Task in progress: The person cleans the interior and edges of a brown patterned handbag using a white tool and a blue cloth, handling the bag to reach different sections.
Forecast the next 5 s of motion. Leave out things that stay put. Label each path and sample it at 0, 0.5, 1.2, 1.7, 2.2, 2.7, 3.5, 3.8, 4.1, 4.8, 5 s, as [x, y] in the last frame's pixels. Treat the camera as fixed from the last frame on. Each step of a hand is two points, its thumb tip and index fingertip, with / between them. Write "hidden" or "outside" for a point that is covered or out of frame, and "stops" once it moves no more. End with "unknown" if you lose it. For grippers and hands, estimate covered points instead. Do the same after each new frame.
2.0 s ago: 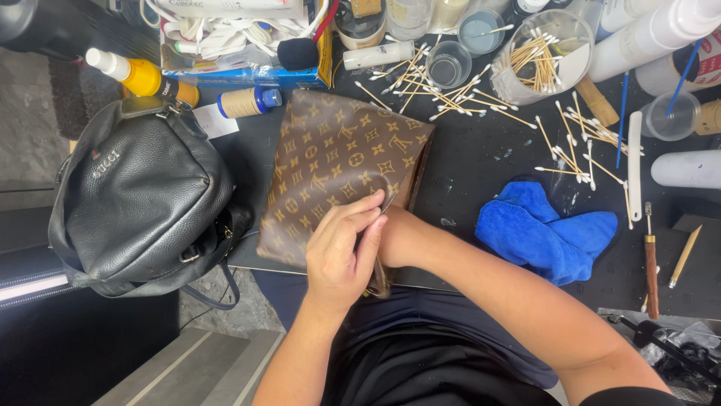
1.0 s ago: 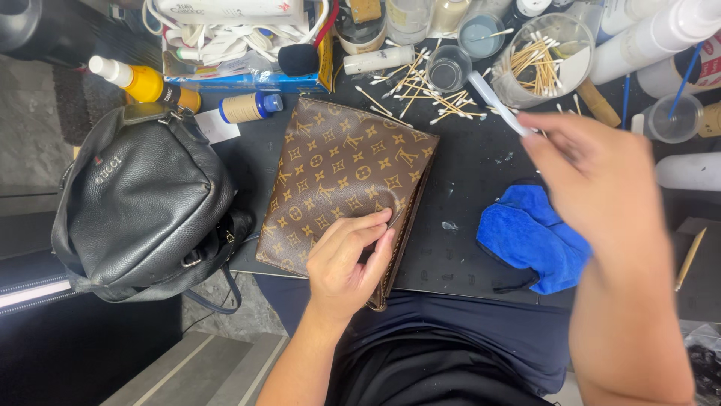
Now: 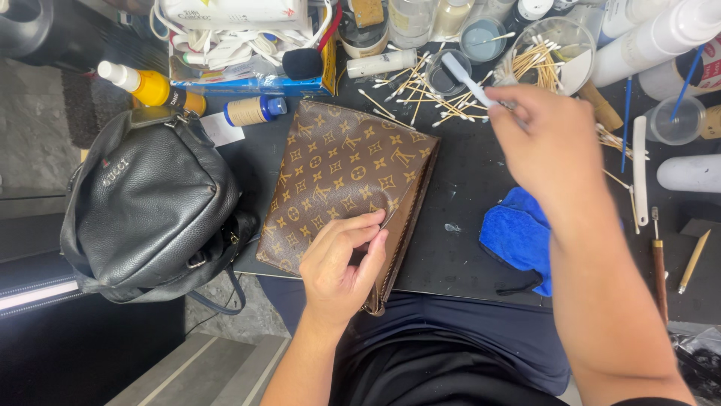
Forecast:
white toothbrush: [484, 98] [429, 202] hidden hidden [438, 229] [451, 220] [450, 173] [442, 225] [505, 198] [460, 102] [464, 99]
left hand: [384, 229]/[373, 230] [396, 229]/[385, 230] [398, 235]/[388, 232] [392, 232]/[382, 231] [391, 232]/[379, 231] [393, 231]/[383, 230] [397, 230]/[387, 229] [393, 227]/[383, 226] stops
right hand: [495, 114]/[492, 94] [422, 209]/[415, 197] [358, 232]/[357, 234] [381, 255]/[371, 249] [421, 236]/[414, 228] [436, 222]/[432, 208] [436, 176]/[434, 169] [427, 222]/[424, 213] [510, 210]/[504, 187] [463, 108]/[463, 97] [468, 108]/[468, 96]

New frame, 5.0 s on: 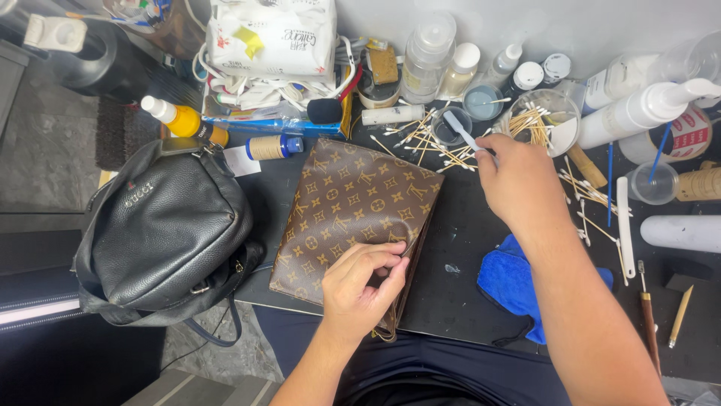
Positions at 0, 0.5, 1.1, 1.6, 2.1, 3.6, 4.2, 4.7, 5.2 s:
brown monogram handbag: [355, 230] [357, 232] [355, 236] [358, 234] [356, 233] [384, 225] [368, 235] [359, 250] [344, 245]
white toothbrush: [475, 147] [467, 238] [473, 224] [476, 221] [465, 229] [474, 261] [430, 275] [395, 257] [436, 240]
left hand: [405, 259]/[394, 259] [405, 257]/[395, 257] [406, 260]/[398, 258] [406, 257]/[399, 255] [407, 257]/[400, 255] [441, 253]/[436, 245] [422, 258]/[417, 255] [341, 254]/[337, 250] [327, 262]/[341, 234]
right hand: [479, 155]/[479, 143] [473, 244]/[463, 225] [461, 233]/[456, 215] [467, 230]/[459, 213] [456, 241]/[450, 231] [471, 269]/[464, 260] [432, 277]/[424, 272] [419, 266]/[405, 247] [454, 257]/[441, 231]

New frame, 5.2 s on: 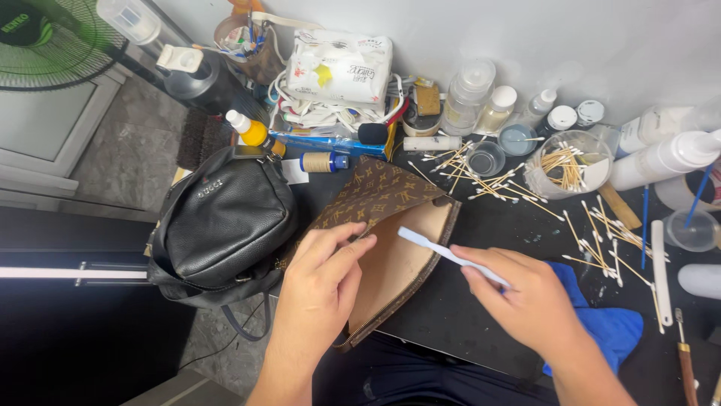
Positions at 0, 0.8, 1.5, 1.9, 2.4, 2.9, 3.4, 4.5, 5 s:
brown monogram handbag: [372, 246] [371, 243] [375, 237] [381, 236] [387, 233] stops
white toothbrush: [453, 256] [488, 177] [499, 176] [437, 251] hidden hidden hidden hidden hidden
left hand: [355, 260]/[371, 235] [343, 251]/[358, 220] [357, 236]/[353, 206] [380, 241]/[365, 222] [382, 236]/[367, 230] [380, 232]/[367, 225] [385, 238]/[372, 229] [390, 247]/[383, 233] [392, 251]/[388, 243]
right hand: [469, 273]/[458, 248] [493, 186]/[490, 172] [514, 187]/[504, 175] [461, 269]/[447, 253] [400, 248]/[403, 243] [387, 233]/[385, 228] [392, 264]/[387, 258] [400, 286]/[397, 287] [391, 287]/[387, 287]

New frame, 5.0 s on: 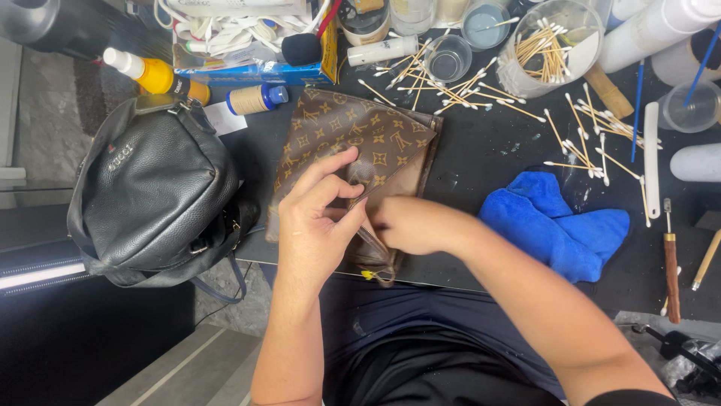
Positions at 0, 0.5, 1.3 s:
right hand: [376, 235]/[373, 235] [498, 108]/[497, 88] [502, 118]/[497, 102]

